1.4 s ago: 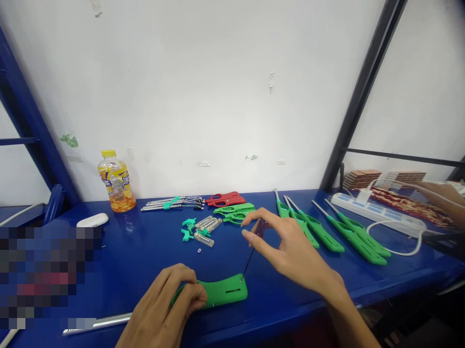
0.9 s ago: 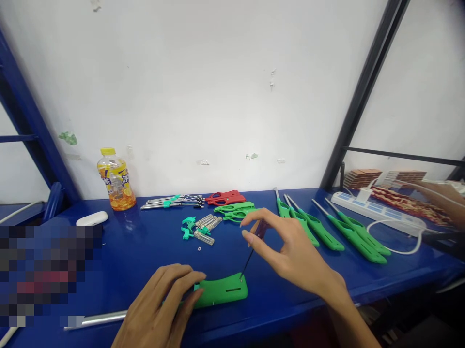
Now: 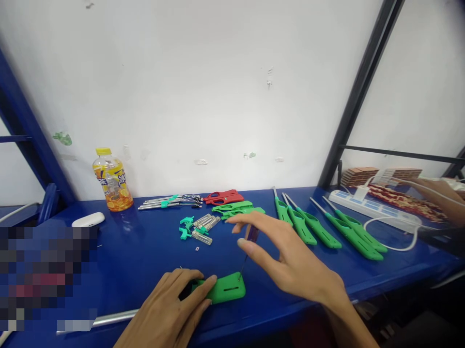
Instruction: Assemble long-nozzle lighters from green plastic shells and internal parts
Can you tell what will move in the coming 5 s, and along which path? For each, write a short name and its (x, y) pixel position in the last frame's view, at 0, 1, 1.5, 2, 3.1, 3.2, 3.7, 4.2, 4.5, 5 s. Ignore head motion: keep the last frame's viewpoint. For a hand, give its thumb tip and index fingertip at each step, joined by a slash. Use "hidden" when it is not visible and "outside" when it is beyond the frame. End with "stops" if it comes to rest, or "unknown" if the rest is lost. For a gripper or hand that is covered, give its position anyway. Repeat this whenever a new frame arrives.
small screwdriver with red and purple handle: (248, 246) (246, 245) (245, 242) (245, 247) (245, 247) (246, 247) (248, 249) (256, 328) (258, 318) (261, 304)
right hand: (242, 240)/(228, 225) (237, 238)/(228, 226) (240, 235)/(223, 220) (243, 231)/(224, 223) (242, 230)/(226, 224) (246, 226)/(225, 217) (247, 226)/(235, 238) (247, 261)/(246, 272) (237, 263)/(236, 279) unknown

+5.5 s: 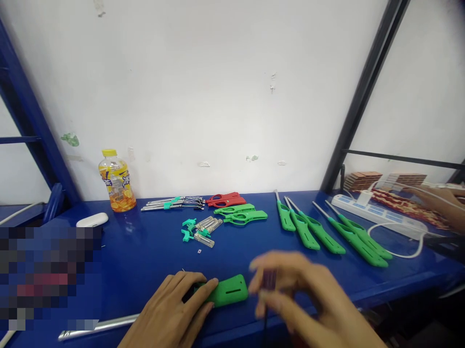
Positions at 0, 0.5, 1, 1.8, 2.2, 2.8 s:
small screwdriver with red and purple handle: (267, 295) (254, 247) (243, 252) (250, 252) (251, 255) (248, 250)
right hand: (258, 293)/(239, 272) (254, 245)/(251, 223) (245, 228)/(233, 230) (243, 227)/(241, 241) (235, 241)/(253, 241) (244, 224)/(240, 241)

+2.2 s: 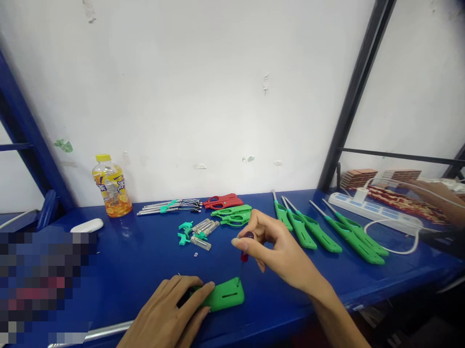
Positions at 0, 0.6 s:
right hand: (229, 243)/(247, 243) (238, 226)/(235, 244)

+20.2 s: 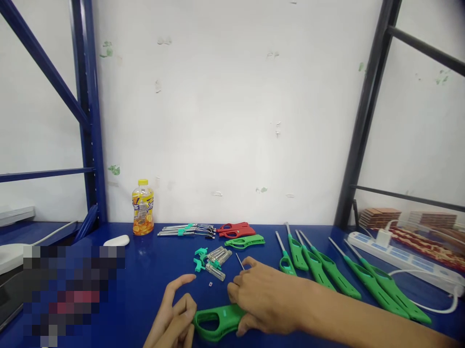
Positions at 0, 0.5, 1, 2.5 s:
green lighter shell half: (217, 326) (234, 320) (234, 320) (223, 329)
green lighter shell half: (225, 317) (268, 258) (265, 267) (271, 271)
right hand: (235, 339)/(237, 304) (273, 267)/(275, 258) (256, 265)/(258, 266) (246, 342)/(227, 332)

